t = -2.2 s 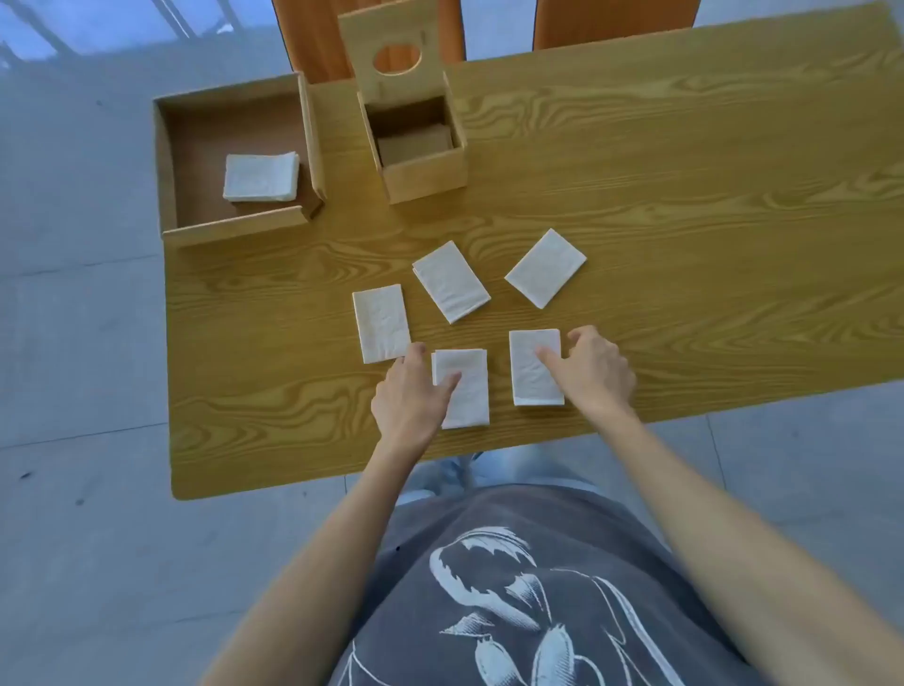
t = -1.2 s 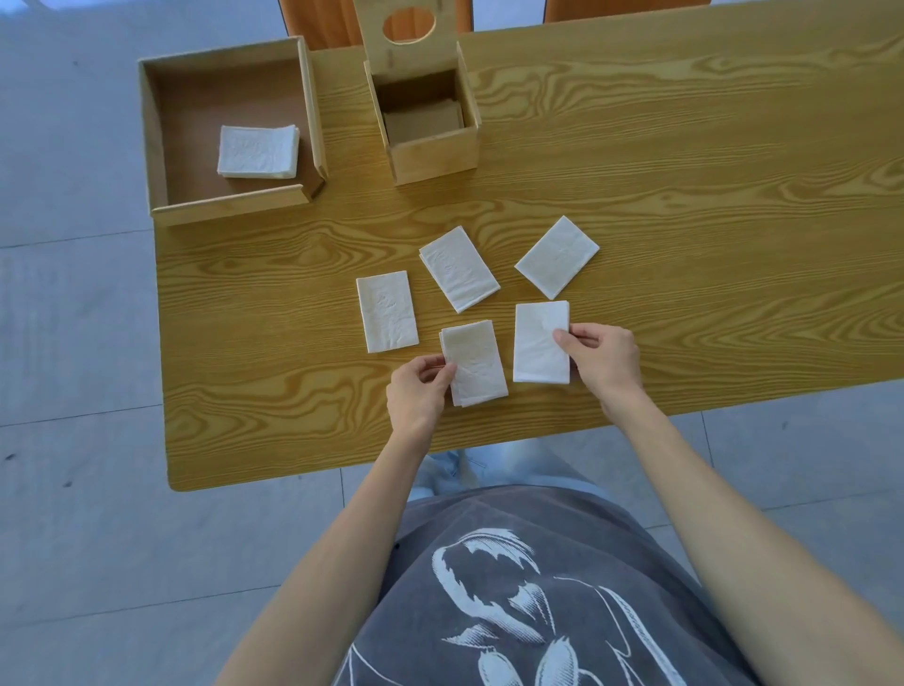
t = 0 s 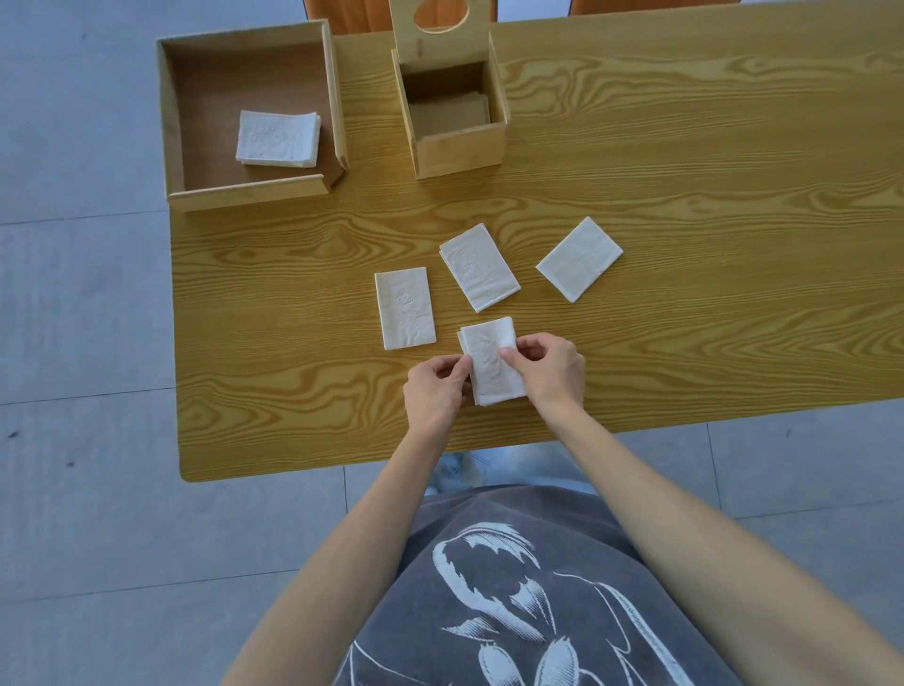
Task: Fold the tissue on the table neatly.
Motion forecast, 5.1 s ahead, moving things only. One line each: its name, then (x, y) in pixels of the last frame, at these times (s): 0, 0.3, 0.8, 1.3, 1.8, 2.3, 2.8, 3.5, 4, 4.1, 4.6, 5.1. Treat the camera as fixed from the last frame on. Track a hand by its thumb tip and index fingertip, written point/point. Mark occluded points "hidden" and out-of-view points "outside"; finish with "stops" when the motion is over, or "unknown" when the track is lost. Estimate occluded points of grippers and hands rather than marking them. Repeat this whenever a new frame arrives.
folded white tissue: (405, 307) (405, 307) (406, 307) (417, 305) (484, 351) (473, 355) (445, 349) (446, 349) (446, 350) (445, 350) (448, 355) hidden
folded white tissue: (479, 267) (479, 267) (479, 267) (479, 267) (479, 267) (479, 267) (479, 267) (470, 264) (469, 261) (472, 257) (456, 298) (449, 344)
left hand: (465, 357)/(466, 360) (463, 350)/(461, 354) (409, 313)/(368, 311) (414, 316)/(407, 316) (478, 358)/(473, 362) (459, 352)/(447, 345) (434, 352)/(415, 343) (422, 341)/(411, 340) (422, 343)/(411, 342) (423, 345)/(413, 343) stops
right hand: (503, 348)/(517, 344) (503, 344)/(528, 331) (491, 339)/(510, 336) (499, 336)/(511, 338) (510, 334)/(509, 337) (495, 342)/(502, 338) (468, 334)/(468, 327) (482, 270)/(501, 266) (489, 274)/(501, 262) (491, 270)/(497, 262) (477, 308)/(481, 303) (470, 345)/(471, 351)

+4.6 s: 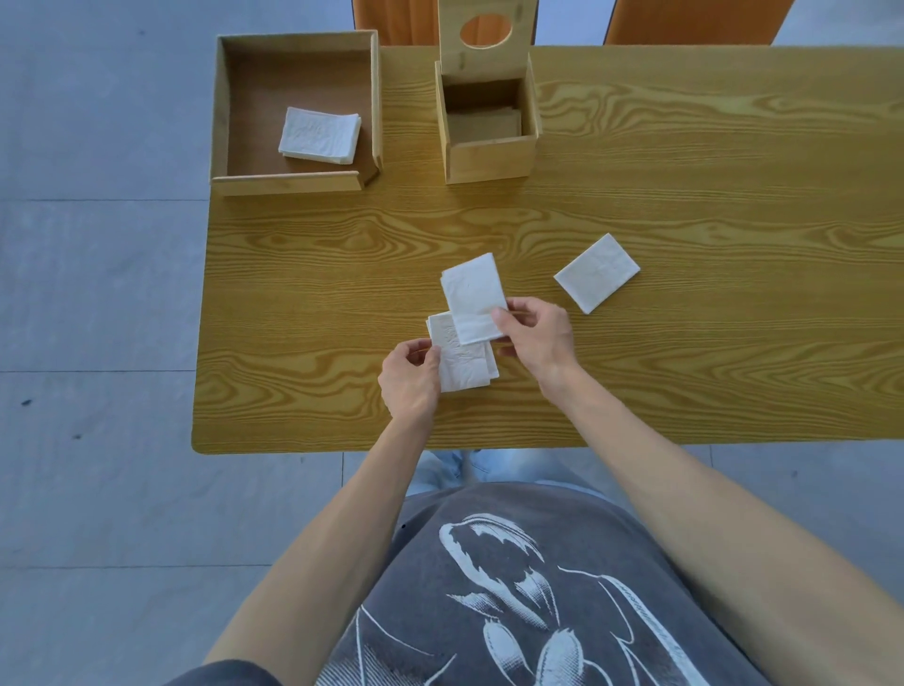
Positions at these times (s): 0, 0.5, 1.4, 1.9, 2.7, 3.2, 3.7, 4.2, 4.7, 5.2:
folded white tissue: (475, 298) (463, 343) (491, 327) (496, 313) (496, 313) hidden hidden hidden hidden hidden
folded white tissue: (596, 273) (596, 273) (596, 273) (598, 271) (588, 266) (502, 303) (494, 314) (490, 309) (494, 279) (492, 291)
left hand: (433, 345)/(428, 341) (431, 343)/(432, 344) (476, 331)/(460, 323) (480, 316)/(461, 307) (477, 314)/(462, 305) (466, 317)/(466, 315) (468, 322)/(470, 321) (466, 326)/(467, 322) (480, 271)/(442, 249) (474, 272)/(475, 276)
right hand: (495, 308)/(499, 305) (484, 345)/(484, 351) (535, 316)/(544, 321) (593, 272)/(607, 291) (596, 279)/(602, 278) (524, 308)/(526, 307) (513, 316)/(520, 316) (495, 317)/(511, 304) (510, 288)/(513, 277) (515, 300)/(513, 289)

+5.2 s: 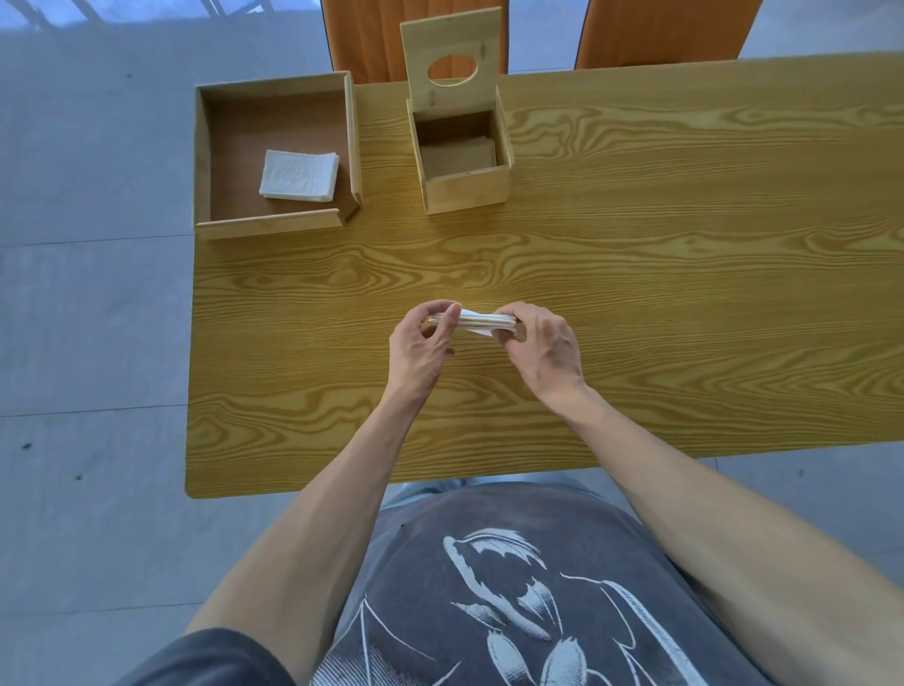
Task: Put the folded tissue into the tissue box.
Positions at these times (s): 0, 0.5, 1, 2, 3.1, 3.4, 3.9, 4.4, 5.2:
folded white tissue: (475, 321) (475, 322) (479, 252) (458, 133) (454, 149) stops
left hand: (456, 304)/(457, 306) (456, 340)/(455, 314) (455, 248)/(439, 240) (429, 126)/(416, 136) (427, 130)/(406, 133) (390, 118)/(383, 141) (258, 154)/(257, 165) (253, 147)/(237, 146) (276, 182)/(274, 177)
right hand: (499, 327)/(497, 316) (506, 331)/(501, 313) (506, 253)/(513, 243) (492, 115)/(506, 101) (486, 128)/(492, 126) (478, 108)/(493, 119) (358, 125)/(373, 119) (297, 154)/(319, 154) (325, 178)/(313, 171)

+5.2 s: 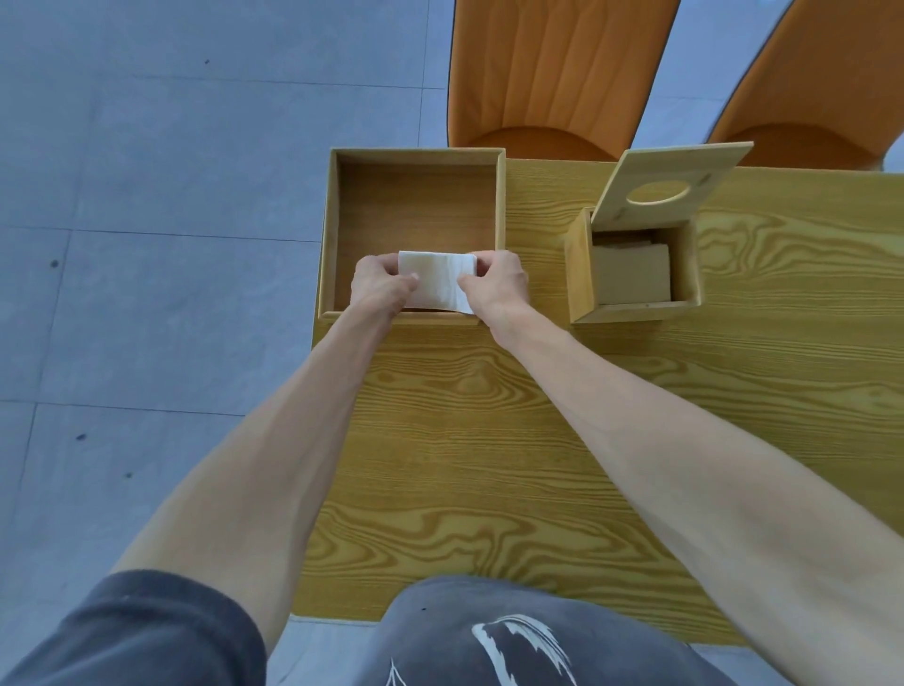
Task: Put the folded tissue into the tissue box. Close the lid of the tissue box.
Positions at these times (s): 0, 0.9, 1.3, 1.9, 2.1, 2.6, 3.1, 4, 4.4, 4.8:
stack of white tissues: (438, 281) (516, 288) (618, 309) (663, 264) (651, 276) (645, 279) (642, 274) (661, 284) stops
wooden tissue box lid with oval hole: (661, 190) (661, 190) (661, 190) (661, 190) (661, 190) (661, 190) (661, 190) (671, 192) (669, 198) (678, 227)
left hand: (417, 280)/(409, 267) (508, 271)/(501, 278) (594, 306)/(567, 292) (635, 241)/(603, 240) (621, 255)/(594, 256) (621, 248)/(600, 249) (600, 267)/(572, 245) (648, 120)/(615, 136) (659, 149)/(628, 160) (659, 215)/(639, 219)
right hand: (475, 284)/(470, 284) (556, 270)/(544, 257) (659, 290)/(651, 284) (708, 254)/(710, 228) (698, 246)/(683, 235) (686, 253)/(671, 246) (673, 270)/(709, 234) (791, 120)/(759, 130) (766, 133)/(736, 156) (757, 199)/(729, 209)

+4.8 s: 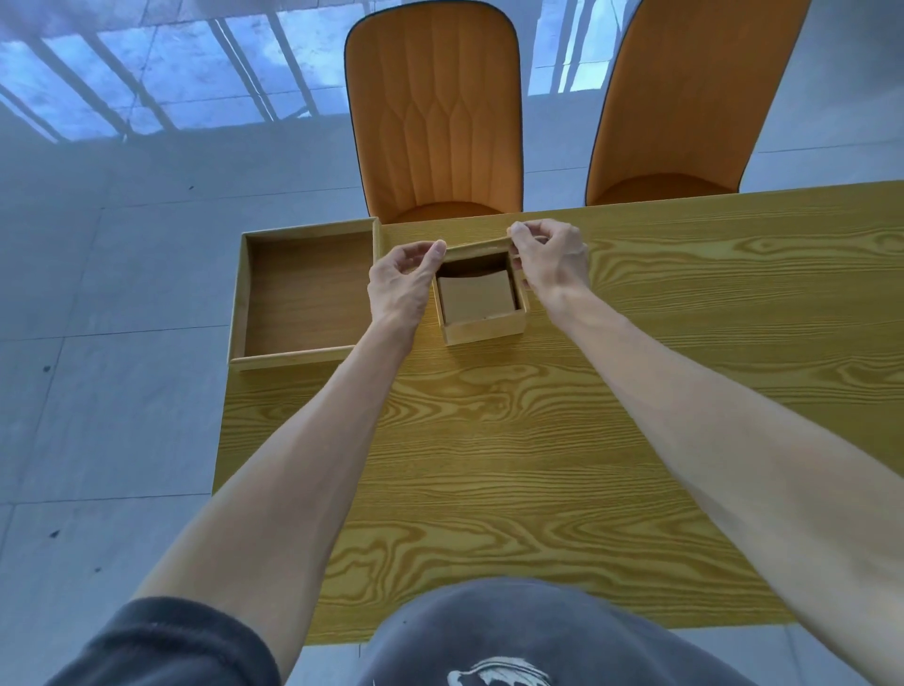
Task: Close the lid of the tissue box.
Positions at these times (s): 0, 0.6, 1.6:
wooden tissue box lid with oval hole: (476, 250) (477, 279) (476, 279)
left hand: (443, 241)/(438, 247) (453, 307)/(437, 291) (442, 305)/(430, 295)
right hand: (517, 222)/(512, 233) (516, 288)/(526, 287) (516, 298)/(529, 294)

